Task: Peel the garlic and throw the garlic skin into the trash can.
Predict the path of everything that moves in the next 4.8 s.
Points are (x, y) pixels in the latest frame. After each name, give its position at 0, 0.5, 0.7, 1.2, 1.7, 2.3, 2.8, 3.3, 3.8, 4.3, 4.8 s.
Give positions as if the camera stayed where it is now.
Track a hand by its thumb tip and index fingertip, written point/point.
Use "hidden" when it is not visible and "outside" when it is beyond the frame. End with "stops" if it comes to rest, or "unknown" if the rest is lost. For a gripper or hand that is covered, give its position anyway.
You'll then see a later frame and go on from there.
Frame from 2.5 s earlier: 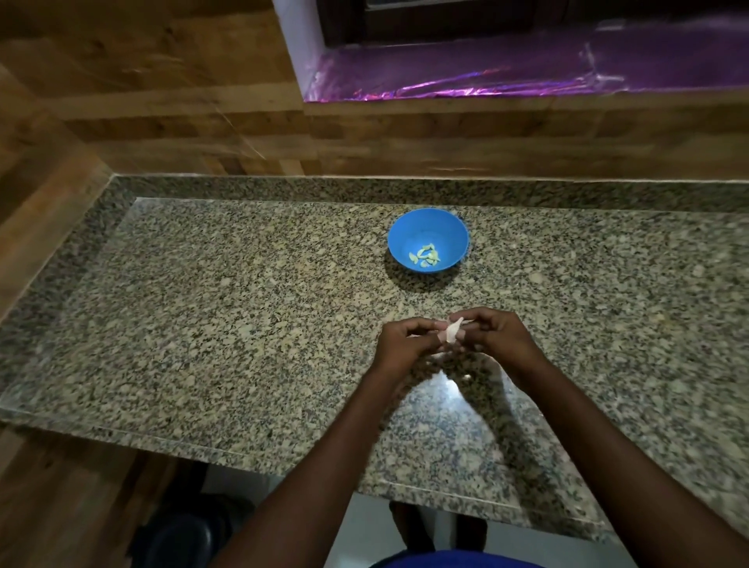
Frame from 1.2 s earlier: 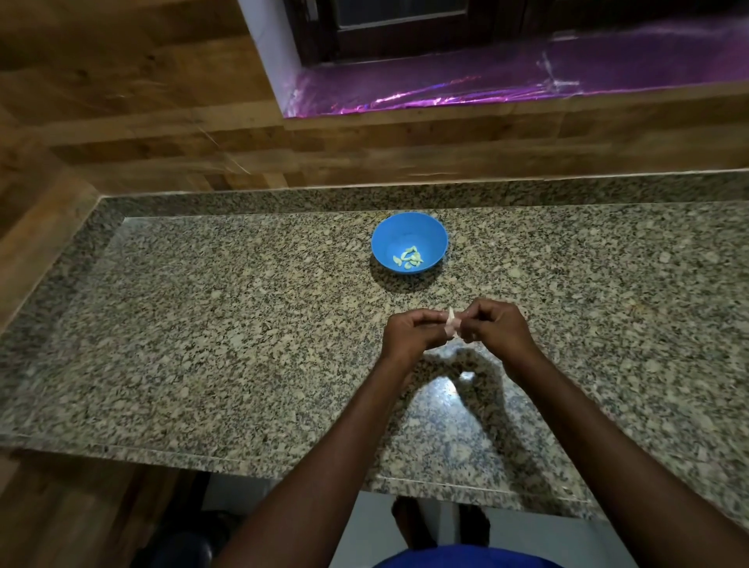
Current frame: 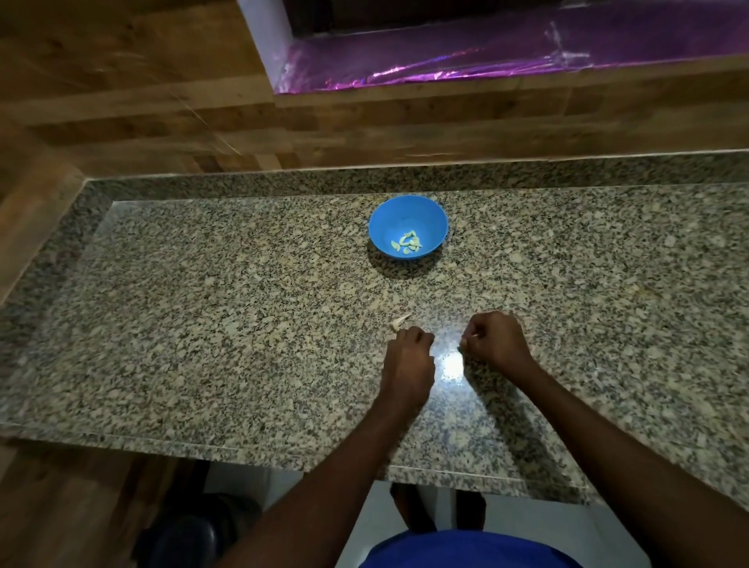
left hand: (424, 363)/(428, 346) (428, 367)/(424, 334) (429, 365)/(425, 332) (426, 368)/(423, 334) (432, 371)/(422, 333) (460, 342)/(459, 340) (457, 337)/(458, 339) (453, 335)/(453, 330) (440, 352)/(446, 349) (444, 355)/(444, 349) (462, 351)/(462, 348)
right hand: (467, 345)/(466, 347) (452, 333)/(462, 337) (447, 330)/(448, 324) (462, 351)/(468, 347) (465, 342)/(470, 343) (464, 342)/(466, 346) (465, 340)/(474, 347) (465, 346)/(464, 346) (469, 347)/(467, 354) (467, 354)/(468, 352) (469, 345)/(469, 357)

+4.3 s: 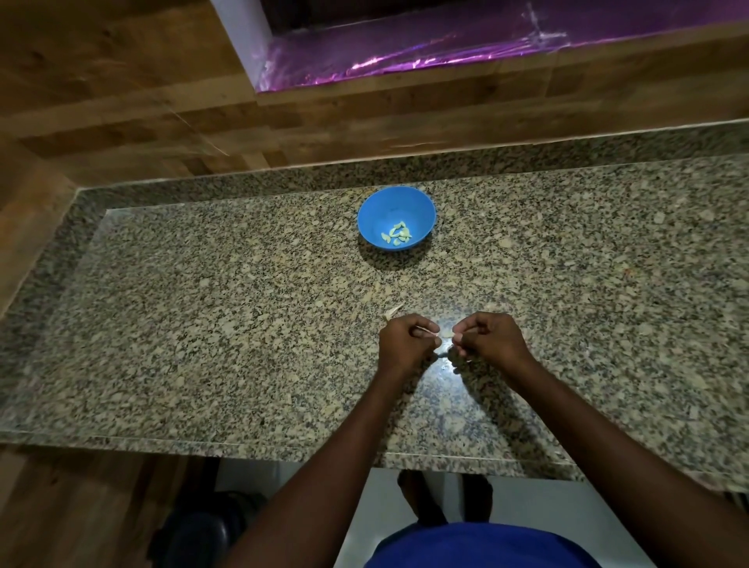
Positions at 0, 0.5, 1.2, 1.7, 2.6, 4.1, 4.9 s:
garlic clove: (446, 337) (456, 335) (451, 334) (451, 325) (446, 325) (462, 307) (462, 307)
bits of papery garlic skin: hidden hidden hidden hidden (460, 334) hidden (490, 352)
left hand: (436, 342)/(436, 337) (452, 337)/(452, 334) (446, 335)/(446, 336) (443, 328)/(447, 325) (442, 328)/(441, 315) (432, 324)/(433, 303) (454, 373)/(457, 374)
right hand: (458, 340)/(459, 338) (459, 331)/(460, 342) (459, 330)/(463, 344) (460, 339)/(458, 340) (458, 334)/(461, 335) (480, 367)/(475, 364) (496, 353)/(490, 355)

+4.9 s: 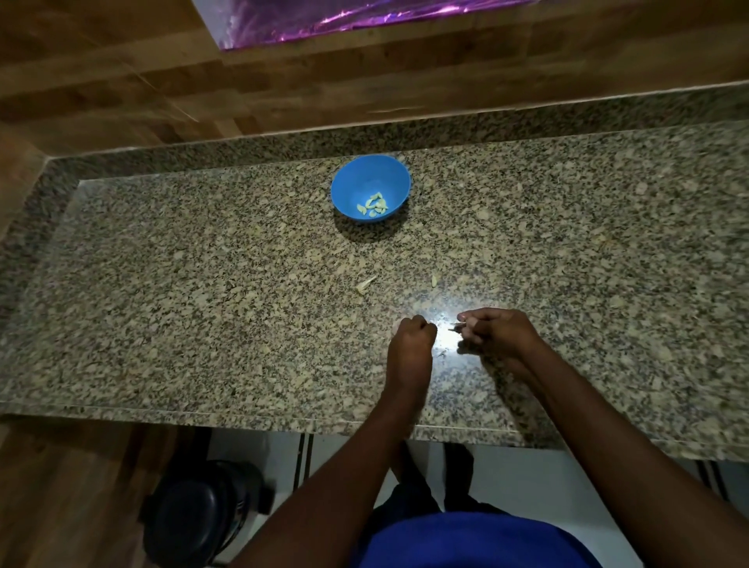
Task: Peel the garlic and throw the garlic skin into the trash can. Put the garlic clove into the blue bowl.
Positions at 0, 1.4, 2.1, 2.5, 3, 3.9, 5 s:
bits of papery garlic skin: (460, 324) (456, 337) (113, 507) outside hidden hidden hidden
left hand: (423, 345)/(426, 346) (414, 377)/(425, 370) (86, 535)/(82, 529) outside outside (169, 510)/(176, 503) (142, 454)/(157, 439)
right hand: (465, 325)/(460, 327) (458, 335)/(457, 339) (121, 509)/(108, 516) outside (129, 551)/(137, 544) (171, 494)/(164, 503) (211, 406)/(203, 418)

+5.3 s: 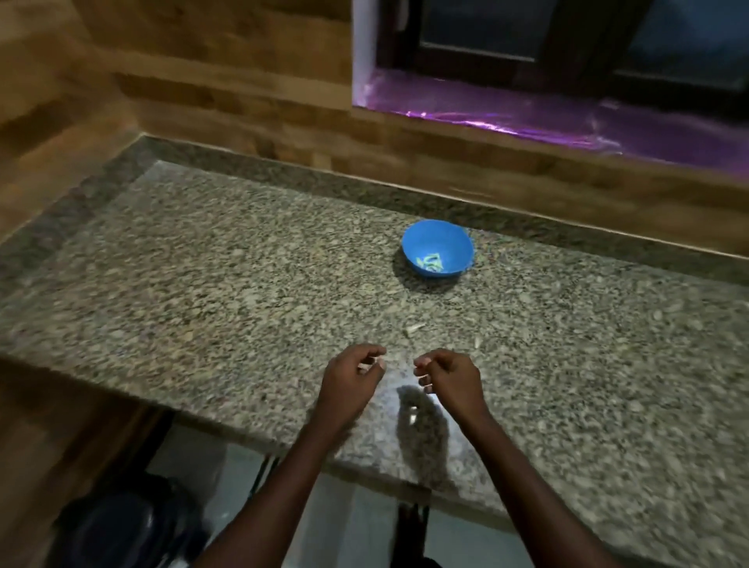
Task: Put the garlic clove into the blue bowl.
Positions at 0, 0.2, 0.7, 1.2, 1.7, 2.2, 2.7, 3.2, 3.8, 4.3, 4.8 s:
small unpeeled garlic cluster: (413, 329) (413, 329) (413, 329) (413, 329) (416, 333) (437, 320) (442, 315) (438, 327) (404, 341) stops
garlic clove: (477, 342) (475, 323) (470, 276) hidden hidden hidden hidden hidden hidden hidden hidden
left hand: (381, 365)/(384, 354) (410, 352)/(402, 337) (413, 357)/(401, 325) (411, 360)/(399, 325) (410, 360)/(400, 324) (429, 324)/(431, 313) (438, 306)/(440, 304) (432, 321)/(433, 319) (398, 330)/(398, 321) (392, 375)/(401, 352) (392, 380)/(401, 351)
right hand: (425, 364)/(415, 371) (464, 350)/(461, 351) (472, 278)/(467, 273) (454, 283)/(453, 286) (424, 335)/(419, 329) (441, 323)/(439, 318) (447, 316)/(447, 324) (452, 323)/(447, 332) (447, 350)/(447, 352) (447, 348)/(455, 352) (440, 344)/(448, 351)

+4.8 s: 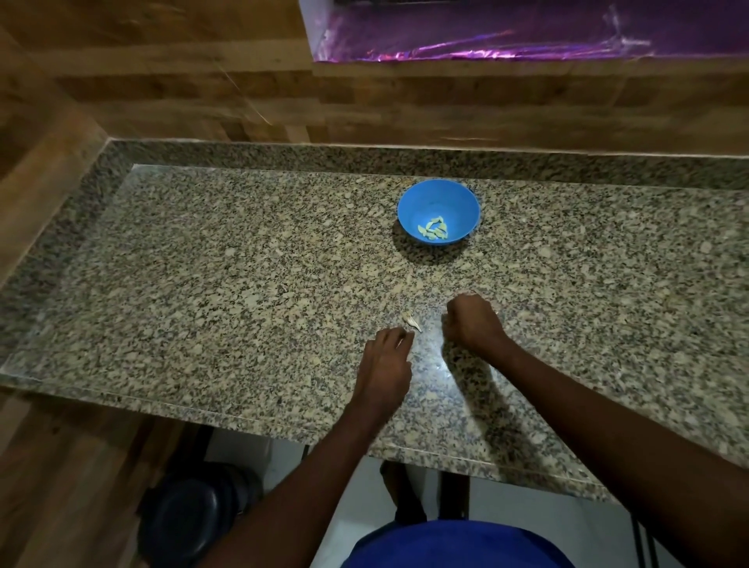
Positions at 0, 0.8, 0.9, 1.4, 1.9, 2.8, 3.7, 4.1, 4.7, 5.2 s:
garlic clove: hidden (457, 336) (452, 333) (459, 324) (467, 312) (464, 309) (460, 321) (449, 310) (450, 318) (459, 320)
left hand: (404, 366)/(410, 334) (425, 348)/(426, 343) (438, 333)/(441, 337) (454, 320)/(451, 318) (459, 310)/(460, 305) (455, 310)/(456, 304) (453, 320)/(454, 317) (442, 311)/(443, 307) (443, 318)/(445, 316) (445, 327)/(443, 326)
right hand: (451, 320)/(459, 328) (467, 331)/(463, 338) (462, 335)/(461, 336) (462, 325)/(463, 332) (474, 329)/(472, 320) (473, 329)/(468, 321) (467, 339)/(464, 335) (463, 334)/(466, 343) (452, 332)/(457, 326) (464, 326)/(461, 335)

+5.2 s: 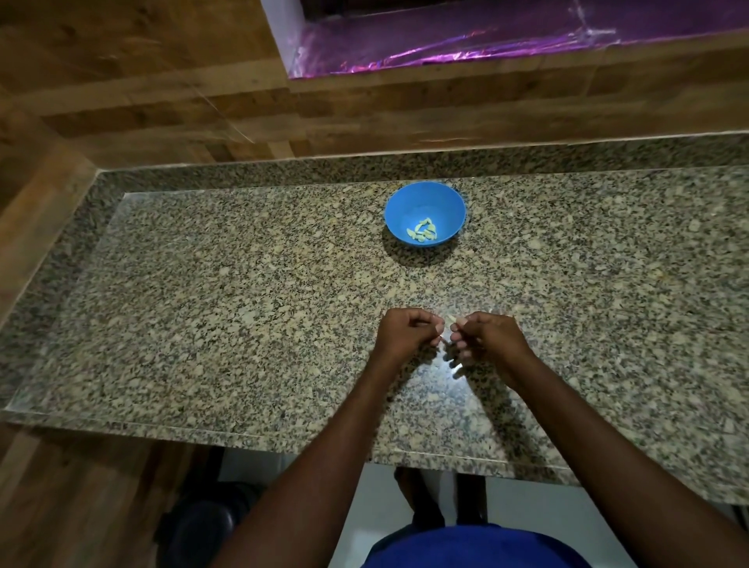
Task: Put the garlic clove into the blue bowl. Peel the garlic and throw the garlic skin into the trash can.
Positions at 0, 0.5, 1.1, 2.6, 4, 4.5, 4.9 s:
garlic clove: (452, 320) (468, 313) (457, 302) hidden hidden hidden hidden
bits of papery garlic skin: (441, 337) (438, 341) hidden outside hidden hidden hidden
left hand: (439, 328)/(438, 327) (427, 340)/(440, 338) (435, 359)/(439, 357) outside (204, 529)/(212, 524) (158, 553)/(162, 547) outside
right hand: (458, 325)/(456, 334) (470, 316)/(474, 320) (468, 358)/(467, 363) outside (196, 523)/(206, 527) (148, 532)/(158, 539) (136, 522)/(124, 538)

